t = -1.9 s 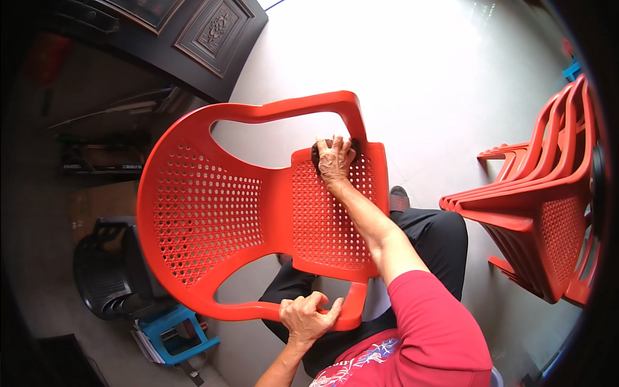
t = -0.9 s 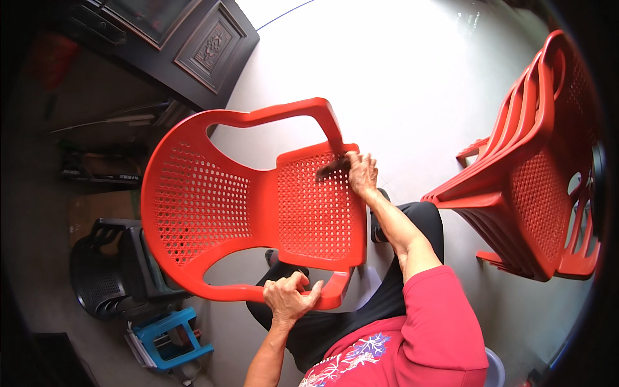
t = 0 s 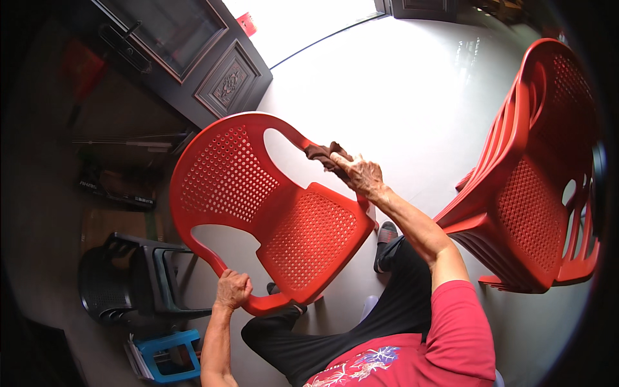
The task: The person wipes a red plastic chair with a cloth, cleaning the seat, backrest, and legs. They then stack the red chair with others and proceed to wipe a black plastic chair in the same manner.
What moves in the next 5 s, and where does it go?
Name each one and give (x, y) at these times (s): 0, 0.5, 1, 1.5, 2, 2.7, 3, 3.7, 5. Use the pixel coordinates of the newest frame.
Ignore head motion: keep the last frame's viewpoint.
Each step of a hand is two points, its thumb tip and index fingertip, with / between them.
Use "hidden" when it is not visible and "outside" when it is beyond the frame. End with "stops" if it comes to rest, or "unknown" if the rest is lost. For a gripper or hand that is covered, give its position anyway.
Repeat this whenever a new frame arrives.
red plastic armchair: (273, 213) (282, 215) (286, 217) (296, 207) (286, 213) (279, 217) (276, 218) (271, 221) (266, 229)
dark brown cloth: (328, 158) (319, 171) (367, 200) (392, 233) (380, 225) (383, 234) (335, 257) (289, 246) (282, 305)
right hand: (340, 174)/(335, 155) (307, 161)/(315, 140) (359, 210)/(380, 193) (388, 218)/(384, 223) (374, 221)/(374, 220) (362, 241)/(369, 232) (335, 283)/(334, 264) (284, 277)/(270, 264) (281, 307)/(277, 300)

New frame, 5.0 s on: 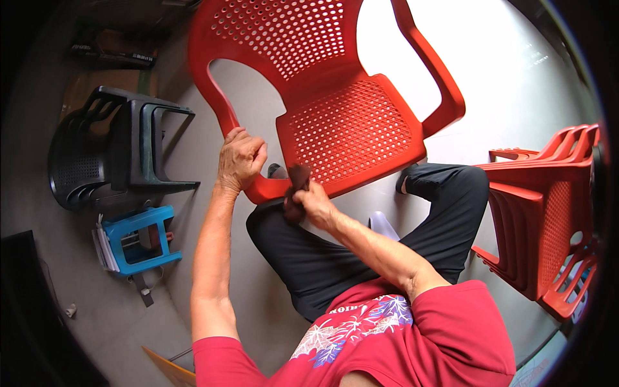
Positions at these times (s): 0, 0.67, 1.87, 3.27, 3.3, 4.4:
red plastic armchair: (321, 87) (325, 78) (330, 72) (326, 75) (327, 74) (320, 77)
dark brown cloth: (296, 193) (267, 180) (415, 57) outside outside outside
left hand: (264, 146)/(261, 149) (201, 149)/(216, 137) (256, 171)/(233, 153) (263, 165)/(242, 155) (263, 165)/(242, 155) (260, 171)/(242, 160)
right hand: (295, 196)/(290, 186) (264, 206)/(258, 177) (409, 50)/(405, 22) outside outside outside

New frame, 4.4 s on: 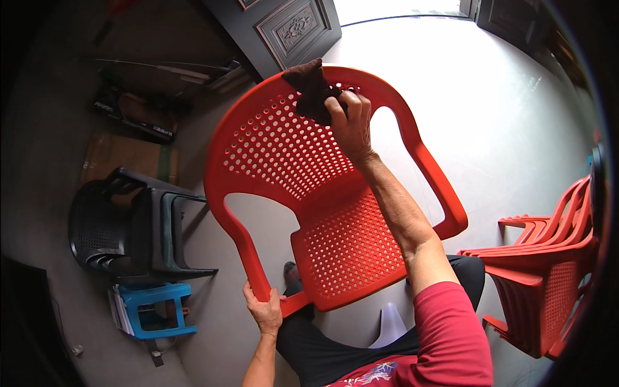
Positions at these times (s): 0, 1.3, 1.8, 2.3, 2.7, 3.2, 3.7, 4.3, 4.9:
red plastic armchair: (327, 198) (330, 195) (331, 197) (332, 199) (337, 196) (347, 188) (341, 204) (331, 306) (305, 272)
dark brown cloth: (311, 91) (260, 165) (341, 197) (378, 255) (495, 199) (432, 219) (415, 272) (369, 312) (356, 280)
left hand: (274, 289)/(257, 277) (277, 288)/(257, 278) (273, 285)/(256, 275) (266, 276)/(251, 267) (268, 275)/(253, 265) (261, 264)/(244, 249) (368, 263)/(335, 226) (246, 370)/(277, 362) (236, 375)/(261, 364)
right hand: (331, 113)/(326, 99) (260, 192)/(248, 185) (338, 219)/(335, 214) (385, 274)/(389, 266) (463, 187)/(465, 179) (433, 201)/(437, 191) (397, 277)/(413, 270) (360, 336)/(351, 329) (358, 288)/(356, 276)

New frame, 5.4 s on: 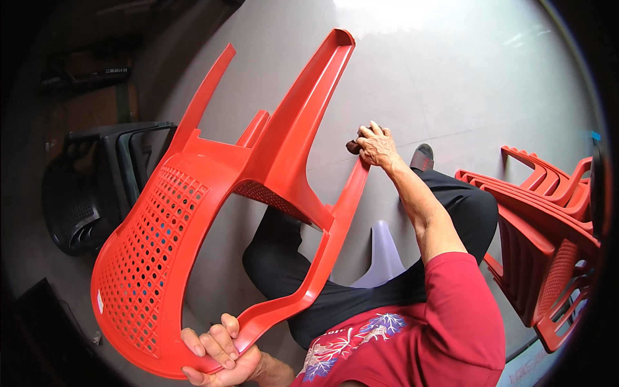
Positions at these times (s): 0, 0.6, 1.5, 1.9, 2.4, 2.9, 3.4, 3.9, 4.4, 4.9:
red plastic armchair: (227, 189) (231, 193) (222, 193) (233, 218) (223, 223) (227, 208) (217, 203) (225, 220) (247, 219) (250, 223)
dark brown cloth: (356, 145) (340, 189) (331, 253) (338, 185) (301, 249) (291, 249) (235, 271) (303, 217) (343, 71) (340, 70)
left hand: (183, 369)/(203, 351) (181, 363)/(203, 346) (190, 333)/(202, 316) (221, 332)/(235, 314) (216, 327)/(232, 309) (213, 326)/(225, 311) (209, 314)/(222, 298) (204, 364)/(224, 346) (218, 377)/(229, 364) (222, 380)/(232, 366)
right hand: (362, 151)/(360, 146) (347, 202)/(354, 192) (326, 242)/(318, 242) (342, 210)/(340, 205) (308, 265)/(301, 260) (307, 276)/(297, 265) (273, 294)/(260, 283) (314, 245)/(310, 236) (354, 76)/(348, 70) (336, 95)/(338, 76)

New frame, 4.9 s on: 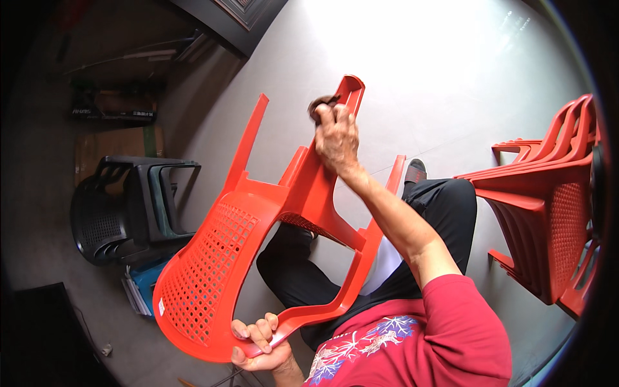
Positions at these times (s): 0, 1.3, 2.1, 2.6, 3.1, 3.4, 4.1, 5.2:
red plastic armchair: (266, 213) (264, 214) (251, 205) (241, 209) (240, 224) (239, 229) (248, 215) (256, 205)
dark brown cloth: (322, 106) (319, 210) (347, 87) (283, 184) (229, 272) (273, 191) (245, 306) (318, 271)
left hand: (235, 346)/(246, 335) (225, 337)/(240, 327) (247, 345)/(257, 328) (256, 345)/(265, 326) (273, 343)/(279, 320) (245, 328)/(251, 302) (212, 334)/(212, 298) (193, 325)/(198, 296)
right hand: (322, 125)/(321, 111) (335, 237)/(333, 229) (333, 115)/(333, 105) (283, 193)/(288, 186) (258, 290)/(241, 282) (279, 194)/(281, 188) (289, 316)/(273, 316) (341, 290)/(332, 288)

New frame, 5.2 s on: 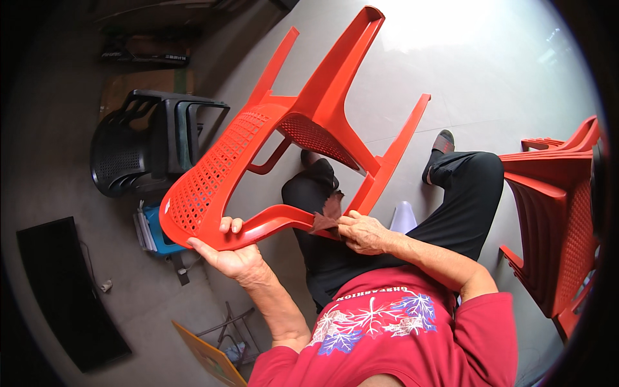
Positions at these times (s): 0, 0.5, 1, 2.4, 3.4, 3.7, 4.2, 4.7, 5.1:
red plastic armchair: (276, 126) (282, 122) (294, 114) (297, 123) (297, 140) (298, 138) (300, 141) (296, 140) (303, 137)
dark brown cloth: (329, 214) (327, 213) (333, 201) (261, 208) (269, 230) (256, 181) (267, 230) (251, 219) (310, 239)
left hand: (186, 241)/(199, 213) (195, 244)/(208, 213) (200, 239)/(213, 209) (232, 242)/(245, 207) (256, 247)/(271, 220) (258, 243)/(273, 216) (262, 242)/(279, 218) (257, 235)/(267, 211) (258, 238)/(274, 215)
right hand: (349, 239)/(339, 235) (334, 226)/(331, 226) (338, 237)/(336, 228) (280, 218)/(267, 206) (286, 248)/(274, 238) (262, 182)/(260, 176) (291, 254)/(269, 237) (266, 231)/(251, 219) (334, 249)/(316, 244)

